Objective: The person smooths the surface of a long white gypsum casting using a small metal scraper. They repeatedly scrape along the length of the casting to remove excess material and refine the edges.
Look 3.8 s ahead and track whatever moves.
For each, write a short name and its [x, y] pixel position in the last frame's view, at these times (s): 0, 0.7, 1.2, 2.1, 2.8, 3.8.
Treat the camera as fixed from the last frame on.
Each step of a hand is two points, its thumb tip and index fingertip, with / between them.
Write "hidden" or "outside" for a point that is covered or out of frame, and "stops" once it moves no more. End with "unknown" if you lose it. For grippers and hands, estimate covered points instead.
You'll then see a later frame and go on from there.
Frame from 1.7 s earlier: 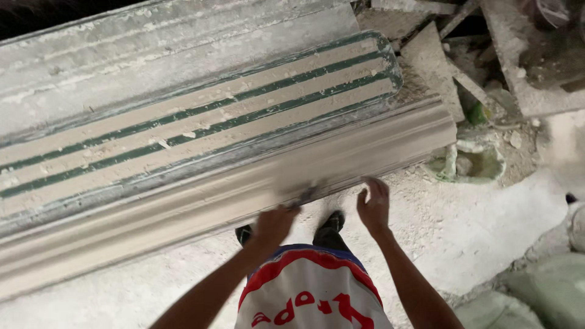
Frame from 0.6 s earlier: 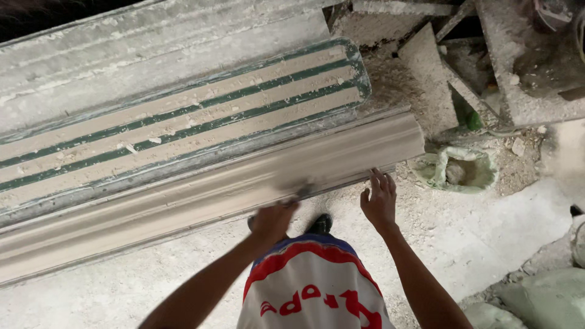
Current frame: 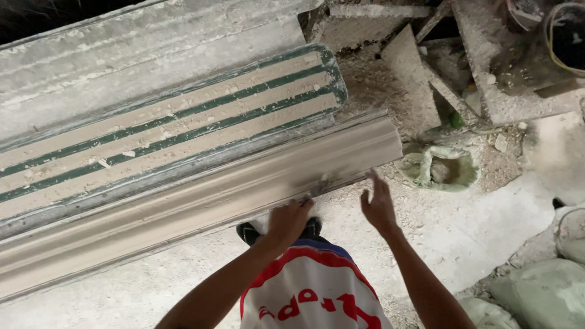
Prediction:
small metal scraper: [304, 199] [359, 184] [385, 175] [372, 183] [279, 235] outside
left hand: [308, 211]/[314, 202] [358, 195]/[356, 192] [379, 190]/[374, 191] [380, 192]/[376, 197] [281, 248]/[280, 227] outside
right hand: [366, 191]/[374, 170] [389, 175]/[401, 158] [397, 176]/[409, 157] [400, 200]/[405, 191] [382, 185]/[384, 184] [102, 308]/[116, 300]

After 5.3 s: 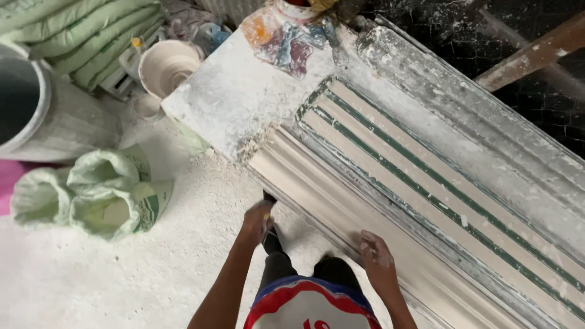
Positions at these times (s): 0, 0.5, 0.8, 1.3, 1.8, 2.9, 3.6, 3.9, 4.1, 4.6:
small metal scraper: [268, 205] [298, 200] [328, 187] [325, 176] [293, 158] [332, 170] [287, 154] [312, 146] [311, 161] [354, 200]
left hand: [268, 205]/[271, 206] [303, 208]/[299, 206] [315, 191]/[317, 176] [305, 177]/[312, 166] [278, 163]/[285, 151] [285, 170]/[279, 148] [280, 166]/[283, 153] [300, 163]/[305, 160] [297, 162]/[305, 158] [329, 192]/[346, 191]
right hand: [363, 245]/[363, 234] [315, 235]/[320, 206] [333, 207]/[336, 189] [319, 183]/[324, 175] [298, 170]/[304, 160] [330, 171]/[323, 174] [290, 150]/[288, 148] [310, 183]/[303, 176] [361, 244]/[370, 242] [404, 287]/[426, 301]

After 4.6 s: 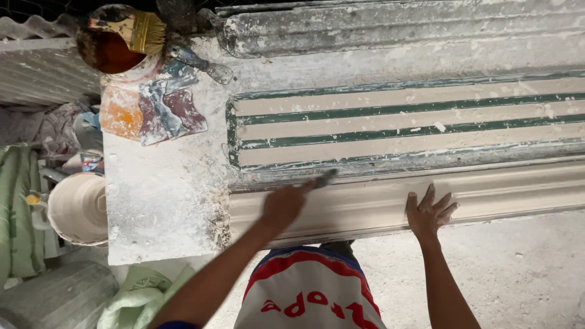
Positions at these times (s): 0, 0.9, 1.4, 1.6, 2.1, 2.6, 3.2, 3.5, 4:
small metal scraper: [317, 182] [270, 187] [318, 185] [248, 191] [361, 180] [344, 175] [324, 176] [354, 179] [401, 178]
left hand: [294, 197]/[305, 181] [244, 208]/[265, 185] [298, 195]/[306, 185] [233, 205]/[248, 185] [342, 188]/[348, 183] [322, 189]/[326, 175] [305, 188]/[309, 171] [342, 192]/[346, 180] [382, 194]/[381, 194]
right hand: [410, 196]/[432, 186] [403, 195]/[421, 184] [401, 197]/[419, 185] [401, 197]/[418, 185] [401, 198]/[419, 187] [402, 198]/[419, 187] [403, 200]/[421, 189] [410, 199]/[427, 188] [416, 200]/[434, 186]

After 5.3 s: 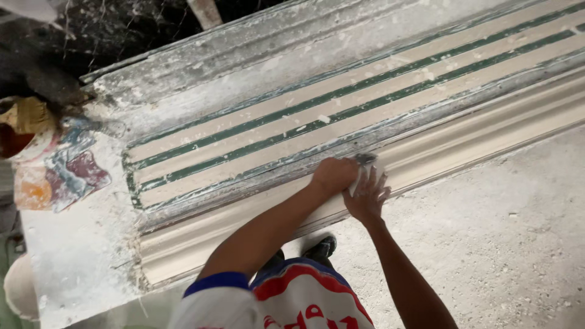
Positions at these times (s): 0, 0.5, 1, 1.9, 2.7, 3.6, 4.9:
small metal scraper: [361, 160] [305, 166] [231, 200] [280, 180] [296, 177] [348, 144] [339, 153]
left hand: [344, 173]/[345, 169] [297, 180]/[290, 179] [228, 207]/[225, 194] [267, 193]/[280, 179] [271, 199]/[286, 177] [335, 157]/[336, 157] [326, 165]/[330, 151]
right hand: [342, 186]/[365, 168] [337, 183]/[359, 164] [339, 182]/[360, 163] [381, 174]/[408, 162] [441, 137]/[454, 122] [441, 135]/[456, 128] [448, 135]/[460, 128]

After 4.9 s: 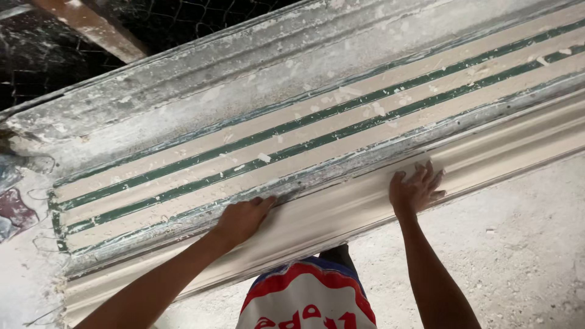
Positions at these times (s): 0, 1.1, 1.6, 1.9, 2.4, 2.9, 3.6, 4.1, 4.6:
small metal scraper: [282, 198] [287, 210] [305, 203] [290, 206] [304, 205] [282, 210] [306, 195] [297, 195] [304, 192]
left hand: [266, 212]/[273, 196] [266, 226]/[284, 211] [282, 224]/[296, 208] [260, 228]/[280, 211] [273, 231]/[292, 215] [270, 223]/[288, 208] [281, 215]/[298, 200] [286, 208]/[293, 197] [295, 201]/[302, 190]

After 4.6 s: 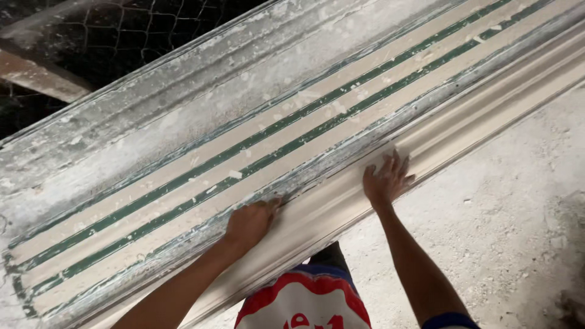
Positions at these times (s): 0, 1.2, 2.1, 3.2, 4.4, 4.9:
small metal scraper: [281, 200] [343, 167] [294, 192] [303, 191] [322, 171] [368, 161]
left hand: [273, 211]/[279, 198] [329, 179]/[340, 168] [287, 207]/[299, 185] [289, 207]/[306, 190] [313, 186]/[318, 166] [365, 174]/[359, 154]
right hand: [376, 168]/[385, 157] [372, 172]/[380, 160] [369, 168]/[376, 156] [367, 167]/[374, 154] [405, 158]/[416, 138] [437, 122]/[446, 107]

